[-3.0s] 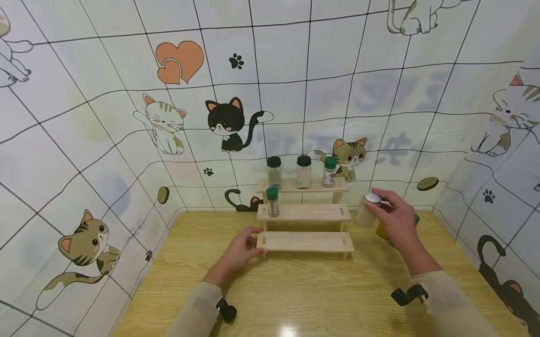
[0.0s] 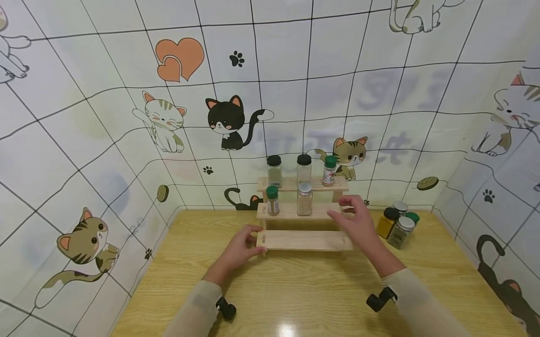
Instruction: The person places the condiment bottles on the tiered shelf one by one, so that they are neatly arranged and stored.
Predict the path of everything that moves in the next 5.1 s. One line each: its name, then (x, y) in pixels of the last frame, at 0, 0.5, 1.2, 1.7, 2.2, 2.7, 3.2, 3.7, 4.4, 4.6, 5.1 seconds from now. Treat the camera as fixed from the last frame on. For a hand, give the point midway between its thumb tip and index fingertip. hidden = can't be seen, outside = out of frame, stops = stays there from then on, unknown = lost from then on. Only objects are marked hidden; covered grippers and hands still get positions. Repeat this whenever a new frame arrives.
silver-lidded jar of dark herbs: (401, 231) (401, 231) (401, 231) (402, 230) (402, 229) (403, 231) (393, 224) (375, 211) (352, 197) (347, 197) (336, 199)
right hand: (337, 206) (391, 217) (410, 226) (408, 227) (408, 227) (406, 229) (394, 222) (376, 207) (352, 192) (348, 192) (338, 192)

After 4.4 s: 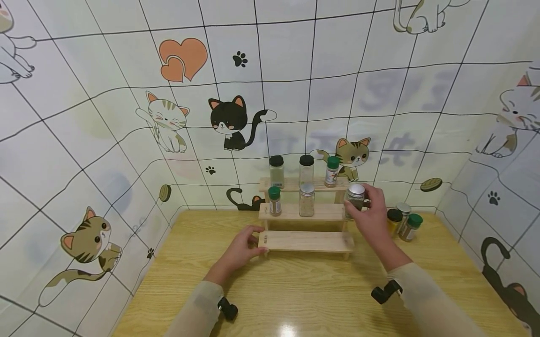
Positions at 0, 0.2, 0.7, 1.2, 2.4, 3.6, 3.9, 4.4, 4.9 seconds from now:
silver-lidded jar of dark herbs: (354, 198) (350, 198) (339, 200) (334, 200) stops
black-lidded jar of yellow powder: (393, 220) (393, 220) (393, 220) (393, 220) (393, 220) (393, 220) (389, 221) (384, 226) (378, 229)
right hand: (355, 194) (350, 193) (340, 193) (335, 193) (349, 202) (395, 215) (393, 217) (388, 221) (381, 220)

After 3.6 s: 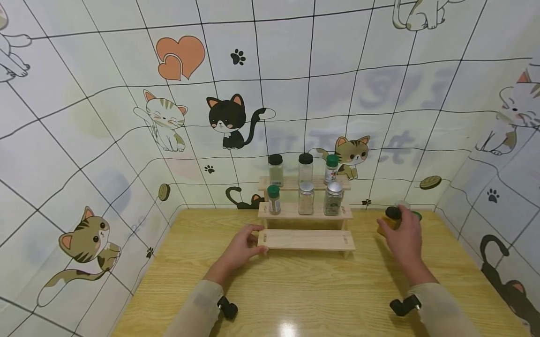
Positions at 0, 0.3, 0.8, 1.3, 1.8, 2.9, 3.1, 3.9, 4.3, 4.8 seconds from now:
black-lidded jar of yellow powder: (390, 219) (388, 219) (383, 225) (377, 227) (361, 226) (299, 227) (291, 225) (275, 228) stops
right hand: (394, 213) (392, 215) (387, 219) (381, 219) (365, 218) (298, 222) (290, 220) (274, 224) (274, 225) (279, 224)

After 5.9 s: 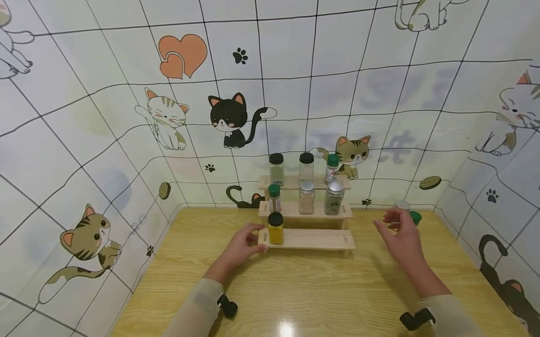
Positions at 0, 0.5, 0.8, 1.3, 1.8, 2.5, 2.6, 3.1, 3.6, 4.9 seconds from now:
small green-capped spice bottle: (415, 218) (415, 218) (411, 224) (411, 224) (400, 228) (367, 225) (361, 225) (330, 229) (313, 229) (307, 230)
right hand: (384, 217) (421, 214) (418, 213) (416, 215) (403, 220) (369, 217) (363, 218) (331, 221) (313, 223) (319, 227)

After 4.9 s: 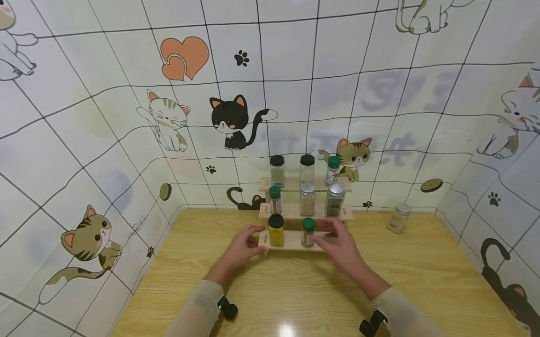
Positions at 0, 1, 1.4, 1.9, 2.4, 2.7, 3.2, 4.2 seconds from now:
silver-lidded jar of beige powder: (398, 218) (398, 218) (398, 218) (401, 215) (399, 216) (393, 221) (384, 226) (347, 231)
right hand: (320, 230) (403, 220) (409, 215) (406, 209) (401, 210) (396, 213) (385, 219) (347, 222)

